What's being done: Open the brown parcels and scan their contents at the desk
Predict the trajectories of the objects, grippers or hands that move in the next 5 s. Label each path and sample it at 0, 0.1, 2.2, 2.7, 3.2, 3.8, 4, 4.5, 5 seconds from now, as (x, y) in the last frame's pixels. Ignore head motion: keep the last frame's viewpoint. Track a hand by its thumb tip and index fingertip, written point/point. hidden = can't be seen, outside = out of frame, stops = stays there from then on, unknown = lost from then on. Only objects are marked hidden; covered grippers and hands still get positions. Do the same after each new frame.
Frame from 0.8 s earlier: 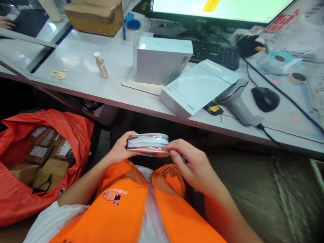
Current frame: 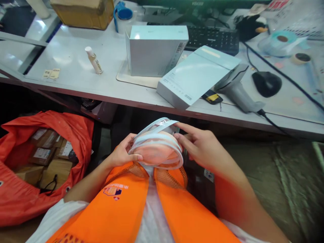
clear oval zip case with beige pads: (157, 145) (158, 146) hidden hidden hidden hidden hidden (103, 122) (113, 120)
white printed sachet: hidden hidden hidden hidden (127, 46) (134, 47) (146, 73) (117, 72) (117, 72)

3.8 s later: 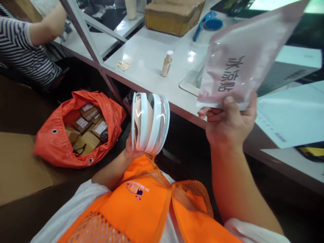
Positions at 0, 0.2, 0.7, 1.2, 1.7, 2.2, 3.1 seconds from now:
clear oval zip case with beige pads: hidden hidden (154, 121) (168, 124) (181, 125) (177, 123) (197, 196)
white printed sachet: (243, 61) (252, 94) (183, 78) stops
right hand: (225, 95)/(235, 95) (236, 100)/(236, 95) (184, 90)/(180, 95) (173, 140)/(188, 106) (194, 146)/(203, 131) (174, 152)/(176, 151) (194, 169)/(190, 173)

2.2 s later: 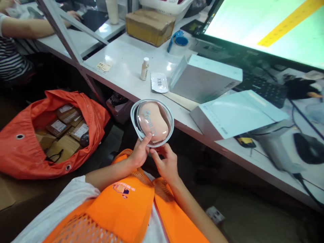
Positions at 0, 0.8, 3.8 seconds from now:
clear oval zip case with beige pads: (152, 122) (169, 186) (275, 241)
pale blue product box: (235, 115) (235, 115) (176, 162)
left hand: (152, 133)/(154, 134) (159, 173)/(155, 166) (170, 163)/(180, 147)
right hand: (151, 149)/(153, 148) (167, 162)/(164, 166) outside/(313, 206)

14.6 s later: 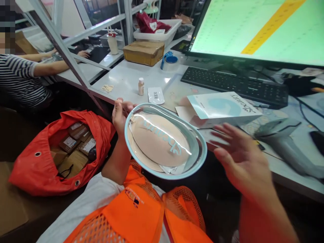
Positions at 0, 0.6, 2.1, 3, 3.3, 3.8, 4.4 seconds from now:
clear oval zip case with beige pads: (165, 140) (183, 151) (168, 143) (166, 131) (162, 131) (168, 133) (200, 193)
left hand: (117, 101)/(124, 103) (144, 123)/(148, 123) (155, 139)/(156, 134) (162, 141)/(172, 140) (158, 140)/(160, 136) (168, 144)/(171, 140) (175, 189)/(184, 166)
right hand: (212, 149)/(221, 123) (199, 164)/(204, 143) (200, 164)/(201, 158) (170, 153)/(170, 152) (185, 156)/(187, 156) (178, 155)/(175, 155) (203, 162)/(201, 162)

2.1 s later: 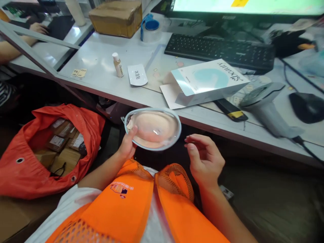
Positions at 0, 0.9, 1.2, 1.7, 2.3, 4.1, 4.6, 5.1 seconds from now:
clear oval zip case with beige pads: (153, 128) (149, 116) (146, 116) (152, 117) (184, 176) hidden (162, 136) (142, 135)
white printed sachet: hidden hidden hidden hidden hidden hidden (222, 118) (183, 15)
left hand: (138, 126)/(141, 120) (146, 127)/(156, 125) (142, 127)/(145, 122) (152, 130)/(156, 125) (160, 176)/(170, 150) unknown
right hand: (186, 144)/(186, 139) (156, 138)/(156, 137) (170, 139)/(172, 139) (164, 138)/(161, 139) (186, 145)/(185, 145) (193, 162)/(196, 166) (264, 109)/(253, 113) (159, 73)/(155, 72)

